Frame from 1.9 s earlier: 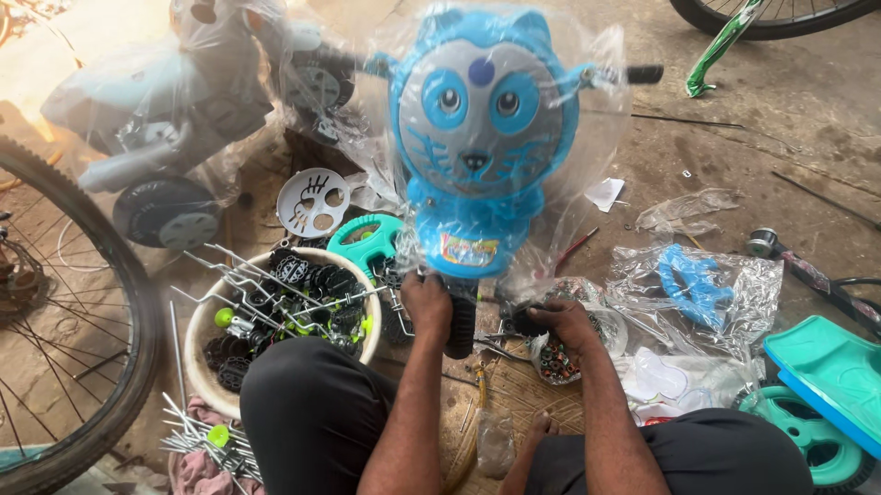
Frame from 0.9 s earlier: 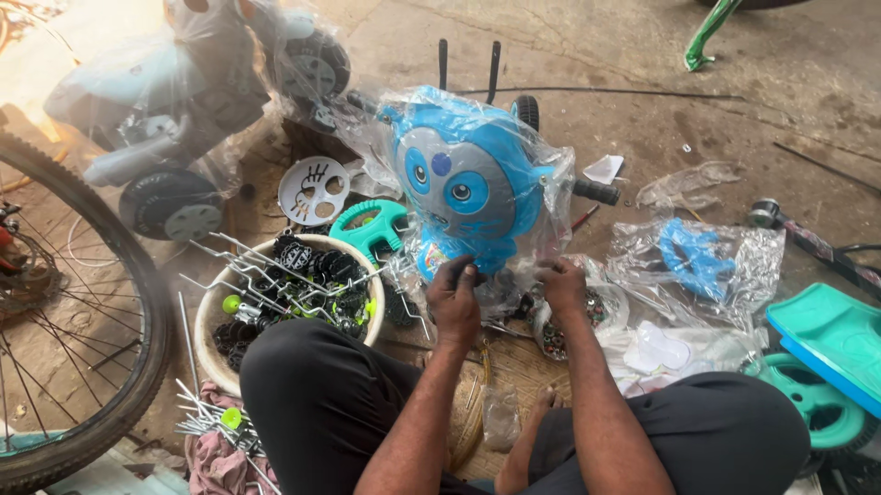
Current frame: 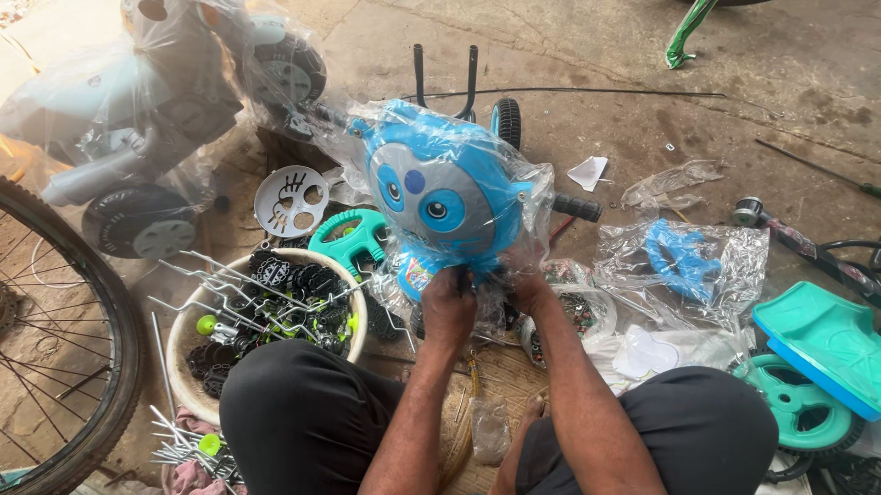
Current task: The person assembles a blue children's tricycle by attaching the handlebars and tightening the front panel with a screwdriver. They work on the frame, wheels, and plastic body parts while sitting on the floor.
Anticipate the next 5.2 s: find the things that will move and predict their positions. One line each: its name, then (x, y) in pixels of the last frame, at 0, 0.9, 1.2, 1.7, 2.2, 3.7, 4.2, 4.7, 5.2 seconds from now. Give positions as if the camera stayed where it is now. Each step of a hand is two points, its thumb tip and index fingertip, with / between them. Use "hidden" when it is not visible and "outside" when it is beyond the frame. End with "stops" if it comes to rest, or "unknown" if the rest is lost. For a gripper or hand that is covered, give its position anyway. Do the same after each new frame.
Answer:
blue children's tricycle with cartoon face panel: (446, 220) (447, 216) (446, 220) (446, 218) (445, 224) (428, 198) (409, 176) (398, 177) (394, 181)
left hand: (466, 274)/(468, 264) (467, 275)/(464, 269) (465, 272)/(463, 266) (464, 283)/(465, 268) (463, 280)/(463, 278) (355, 205)/(362, 203) (429, 225)/(364, 190) (379, 214)/(362, 192) (364, 195)/(359, 179)
right hand: (489, 264)/(481, 252) (484, 274)/(481, 259) (505, 271)/(488, 258) (480, 281)/(481, 268) (480, 282)/(478, 276) (447, 278)/(444, 279) (382, 259)/(387, 245) (366, 259)/(367, 258) (364, 255)/(368, 255)

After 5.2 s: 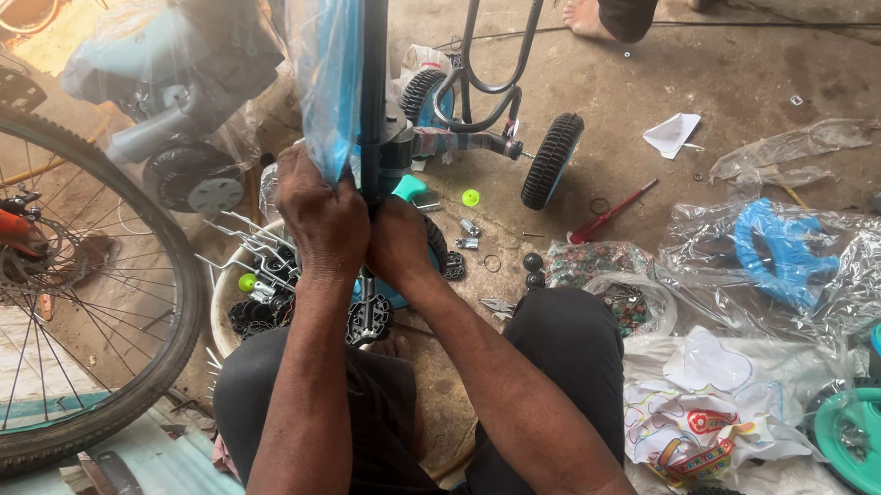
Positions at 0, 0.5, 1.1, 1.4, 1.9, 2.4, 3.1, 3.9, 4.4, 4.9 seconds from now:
blue children's tricycle with cartoon face panel: (385, 144) (376, 150) (389, 144) (390, 140) (387, 138) (389, 136) (434, 154) (512, 148) (545, 154) (563, 145)
left hand: (338, 166)/(332, 147) (336, 170)/(331, 147) (352, 168)/(342, 141) (365, 162)/(328, 120) (388, 171)/(337, 143) (387, 169)/(327, 157) (424, 214)/(381, 191) (465, 150)/(456, 129) (501, 149)/(495, 118) (527, 161)/(524, 120)
right hand: (360, 226)/(366, 226) (352, 222)/(360, 221) (363, 222)/(371, 216) (360, 224)/(367, 212) (354, 217)/(365, 204) (351, 233)/(356, 211) (406, 113)/(408, 112) (545, 80)/(569, 93) (589, 62)/(605, 74) (626, 17)/(632, 49)

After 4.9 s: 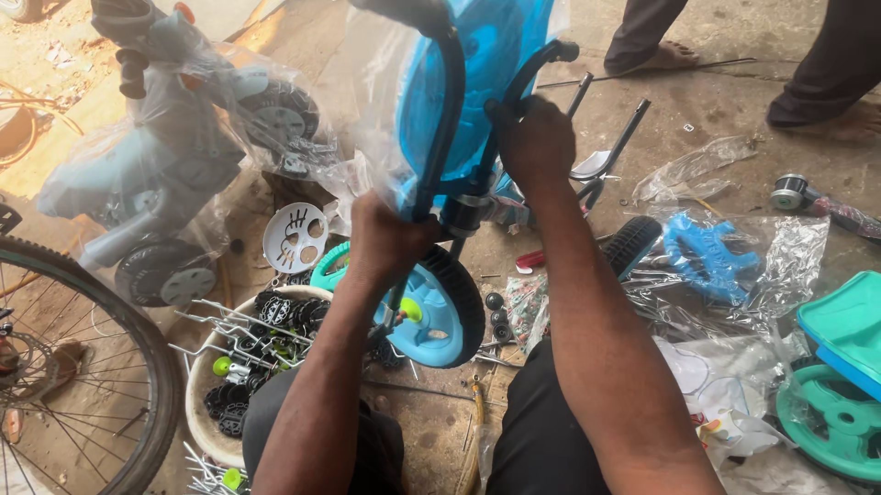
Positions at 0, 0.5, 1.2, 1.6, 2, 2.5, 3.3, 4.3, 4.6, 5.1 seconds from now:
blue children's tricycle with cartoon face panel: (465, 199) (444, 217) (400, 242) (404, 237) (401, 221) (391, 226) (400, 219) (414, 216) (466, 208) (472, 201)
left hand: (434, 219)/(424, 188) (411, 233)/(397, 221) (321, 219)/(324, 223) (326, 220)/(328, 215) (319, 215)/(323, 216) (287, 242)/(289, 239) (376, 236)/(358, 220) (382, 238)/(369, 224) (431, 243)/(419, 218) (439, 239)/(423, 215)
right hand: (487, 99)/(505, 117) (406, 105)/(395, 128) (337, 159)/(335, 158) (340, 136)/(335, 160) (331, 149)/(321, 124) (326, 156)/(308, 126) (320, 154)/(307, 126) (349, 147)/(343, 141) (412, 155)/(419, 164) (423, 157)/(439, 174)

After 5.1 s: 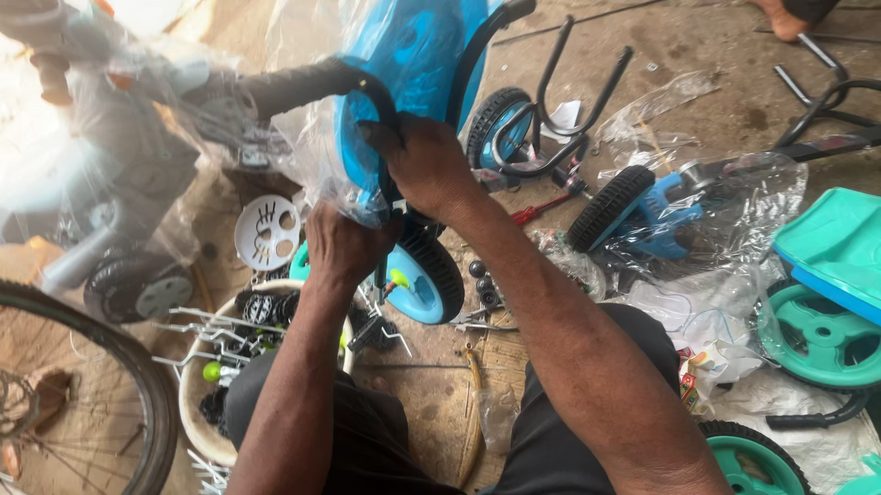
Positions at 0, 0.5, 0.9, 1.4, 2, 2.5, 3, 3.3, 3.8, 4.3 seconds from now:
blue children's tricycle with cartoon face panel: (427, 172) (425, 169) (425, 183) (411, 208) (409, 223) stops
left hand: (397, 215)/(377, 191) (399, 206)/(385, 183) (394, 236)/(376, 218) (395, 271)/(379, 251) (381, 271)/(364, 247) (372, 274)/(360, 262) (382, 279)/(371, 255) (397, 284)/(386, 257) (427, 292)/(397, 280) (406, 290)/(404, 276)
right hand: (366, 127)/(390, 146) (376, 139)/(378, 143) (358, 185)/(373, 179) (360, 244)/(375, 226) (462, 297)/(465, 289) (481, 329)/(488, 323) (467, 229)/(481, 217) (399, 183)/(421, 171) (422, 178)/(424, 174) (498, 247)/(497, 243)

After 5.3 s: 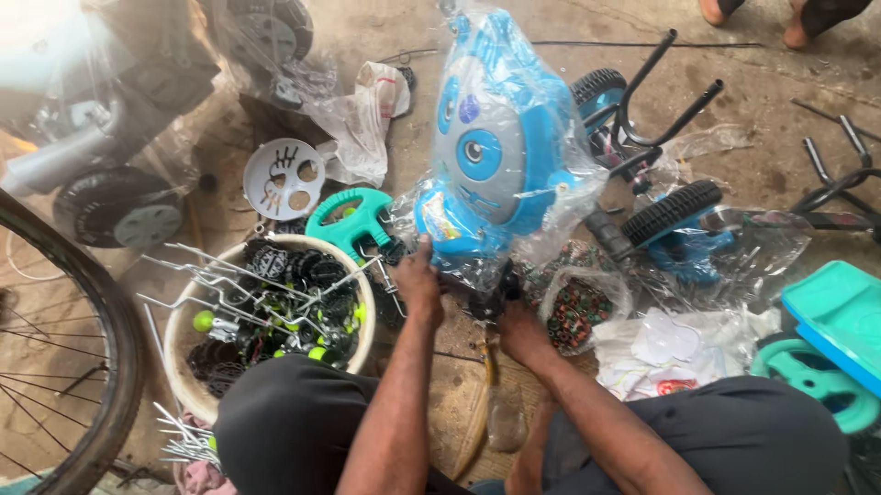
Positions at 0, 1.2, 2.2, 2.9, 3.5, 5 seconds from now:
metal pliers: (491, 327) (460, 278) (484, 343) (505, 349) stops
left hand: (426, 240)/(430, 261) (427, 239)/(434, 247) (396, 251)/(412, 267) (505, 252)/(513, 266) (499, 260)/(483, 228) (510, 269)/(470, 224)
right hand: (498, 332)/(501, 315) (462, 303)/(469, 298) (498, 346)/(501, 324) (503, 298)/(504, 294) (508, 241)/(499, 227) (502, 229)/(499, 214)

